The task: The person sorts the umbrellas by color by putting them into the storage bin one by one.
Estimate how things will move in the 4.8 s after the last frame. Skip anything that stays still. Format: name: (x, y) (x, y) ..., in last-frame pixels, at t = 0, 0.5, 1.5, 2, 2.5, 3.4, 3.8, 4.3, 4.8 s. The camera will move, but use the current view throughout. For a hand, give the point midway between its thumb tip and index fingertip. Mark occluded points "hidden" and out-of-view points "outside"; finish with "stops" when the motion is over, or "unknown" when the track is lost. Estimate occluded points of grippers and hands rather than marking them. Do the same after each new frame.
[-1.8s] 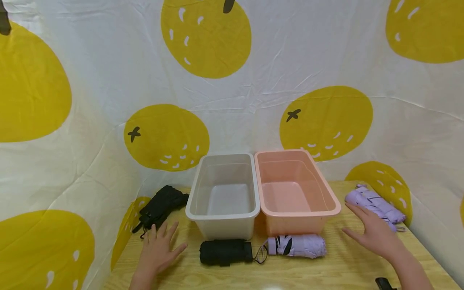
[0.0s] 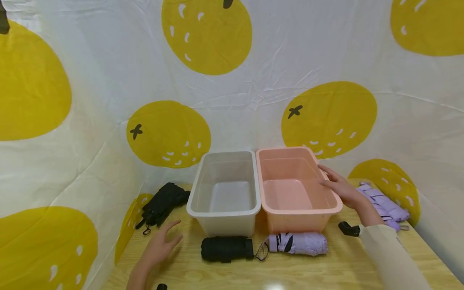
loosely folded black umbrella: (165, 202) (165, 202) (167, 200) (167, 200) (168, 199) (170, 199) (169, 188) (174, 168) (193, 152)
left hand: (179, 230) (171, 221) (157, 208) (159, 204) (163, 208) (166, 204) (163, 194) (168, 175) (185, 157)

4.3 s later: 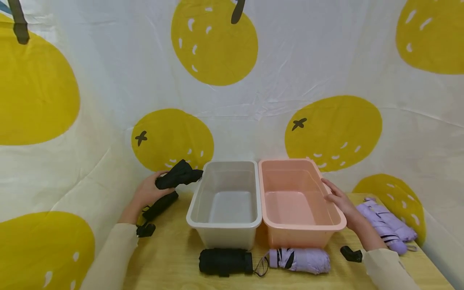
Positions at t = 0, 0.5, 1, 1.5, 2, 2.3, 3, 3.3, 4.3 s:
loosely folded black umbrella: (175, 176) (195, 160) (219, 157) (233, 160) (236, 168) (237, 170) (239, 182) (241, 184) (238, 194)
left hand: (169, 182) (187, 164) (210, 160) (226, 163) (229, 170) (230, 172) (233, 182) (234, 184) (236, 185)

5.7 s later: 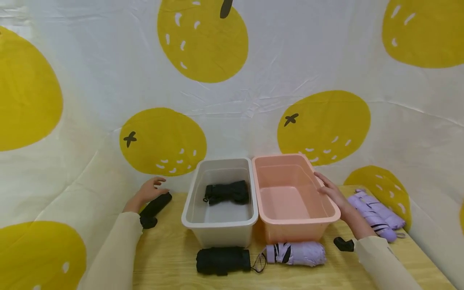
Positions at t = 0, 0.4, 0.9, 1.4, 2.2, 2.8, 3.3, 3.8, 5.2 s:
slim black folded umbrella: (155, 206) (155, 205) (156, 206) (158, 212) (160, 203) (159, 182) (174, 169) (201, 164) (229, 184)
left hand: (165, 186) (153, 202) (150, 211) (151, 217) (158, 207) (157, 184) (173, 172) (200, 167) (227, 186)

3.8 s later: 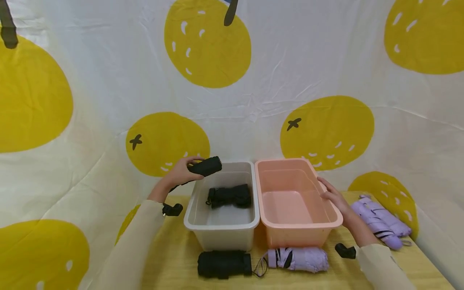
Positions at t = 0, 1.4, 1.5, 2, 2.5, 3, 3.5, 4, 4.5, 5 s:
slim black folded umbrella: (204, 167) (231, 187) (232, 191) (234, 195) (234, 195) (233, 200) (232, 211) stops
left hand: (203, 169) (230, 189) (230, 192) (232, 200) (232, 202) (232, 204) (233, 202) (239, 188) (231, 181) (214, 224)

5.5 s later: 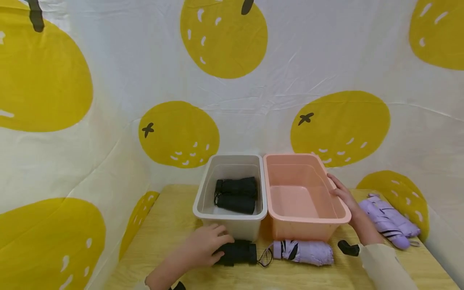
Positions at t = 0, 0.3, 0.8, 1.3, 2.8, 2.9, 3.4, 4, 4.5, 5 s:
black folded umbrella with cord loop: (233, 252) (234, 253) (227, 255) (191, 256) (176, 212) (176, 211) (177, 211) (174, 208) (171, 179) (190, 156)
left hand: (228, 251) (234, 259) (225, 264) (190, 265) (174, 216) (175, 214) (178, 213) (173, 209) (170, 182) (188, 159)

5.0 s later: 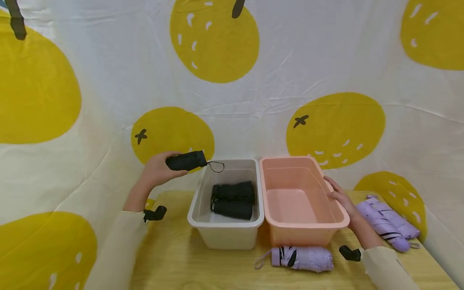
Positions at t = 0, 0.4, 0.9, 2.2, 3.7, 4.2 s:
black folded umbrella with cord loop: (185, 161) (207, 157) (226, 164) (236, 183) (239, 191) (236, 193)
left hand: (182, 165) (205, 161) (223, 166) (234, 185) (237, 195) (237, 185)

